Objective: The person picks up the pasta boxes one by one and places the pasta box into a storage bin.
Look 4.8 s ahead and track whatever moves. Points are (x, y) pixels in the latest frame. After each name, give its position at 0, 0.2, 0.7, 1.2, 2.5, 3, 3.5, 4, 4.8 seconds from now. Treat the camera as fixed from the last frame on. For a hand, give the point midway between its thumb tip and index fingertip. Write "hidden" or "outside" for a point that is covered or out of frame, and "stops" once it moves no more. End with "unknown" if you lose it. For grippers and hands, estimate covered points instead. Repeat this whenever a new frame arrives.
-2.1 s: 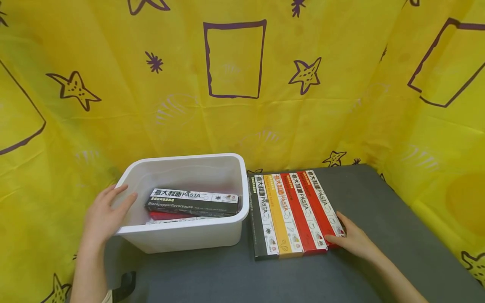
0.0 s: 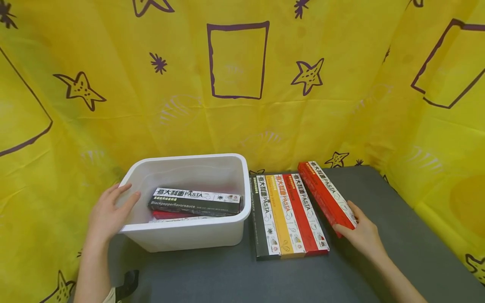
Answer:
red and white pasta box: (327, 195) (325, 191) (310, 186) (293, 180) (217, 190) (205, 200) (201, 202) (193, 209) (189, 217)
right hand: (341, 214) (339, 209) (328, 202) (313, 197) (244, 186) (224, 185) (207, 189) (200, 190) (247, 180)

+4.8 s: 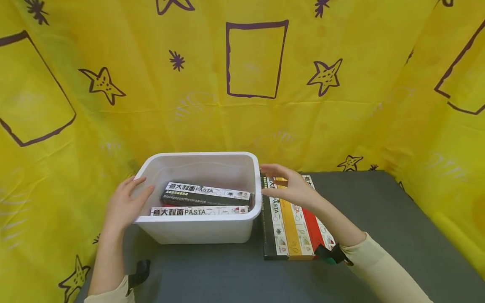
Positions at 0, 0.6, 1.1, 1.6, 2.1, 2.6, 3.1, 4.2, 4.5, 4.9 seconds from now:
red and white pasta box: (312, 220) (312, 220) (312, 220) (312, 220) (312, 220) (314, 212) (313, 212) (312, 209) (313, 211) (318, 211)
right hand: (259, 180) (291, 196) (306, 210) (315, 218) (318, 224) (316, 227) (313, 227) (318, 231) (319, 230) (326, 224)

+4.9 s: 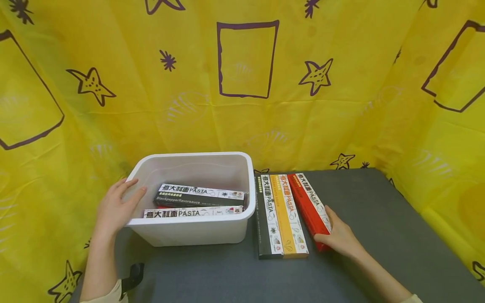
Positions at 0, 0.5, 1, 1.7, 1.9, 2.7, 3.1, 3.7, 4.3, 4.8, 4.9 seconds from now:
red and white pasta box: (311, 209) (311, 200) (305, 190) (284, 177) (276, 175) (238, 179) (219, 186) (199, 191) stops
right hand: (320, 222) (322, 215) (317, 204) (299, 193) (292, 191) (256, 189) (235, 189) (216, 175) (259, 179) (281, 195) (283, 198)

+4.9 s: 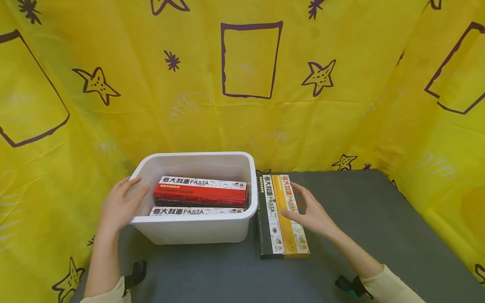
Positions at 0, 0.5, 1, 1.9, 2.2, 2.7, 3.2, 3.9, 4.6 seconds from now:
right hand: (284, 198) (290, 208) (293, 221) (293, 236) (292, 237) (291, 238) (287, 237) (294, 236) (299, 231)

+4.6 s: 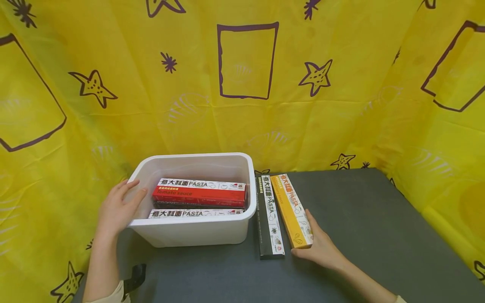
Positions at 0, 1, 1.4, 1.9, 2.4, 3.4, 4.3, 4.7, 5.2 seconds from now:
yellow and white pasta box: (292, 210) (297, 192) (294, 180) (273, 169) (245, 176) (210, 197) (192, 211) stops
right hand: (298, 231) (304, 212) (303, 200) (290, 192) (269, 191) (226, 188) (244, 176) (266, 184) (272, 200)

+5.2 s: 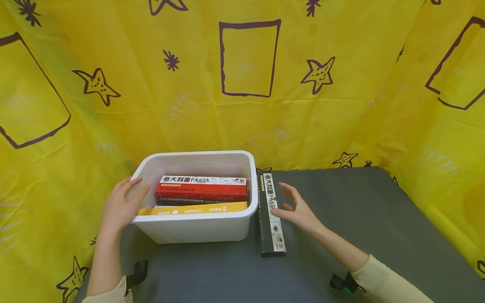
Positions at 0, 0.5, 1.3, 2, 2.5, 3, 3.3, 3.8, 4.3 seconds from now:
black and white pasta box: (271, 212) (271, 212) (270, 209) (268, 209) (268, 209) (269, 208) (272, 206) (276, 204) (281, 194)
right hand: (274, 197) (273, 212) (268, 227) (268, 232) (267, 233) (269, 233) (272, 230) (278, 226) (286, 216)

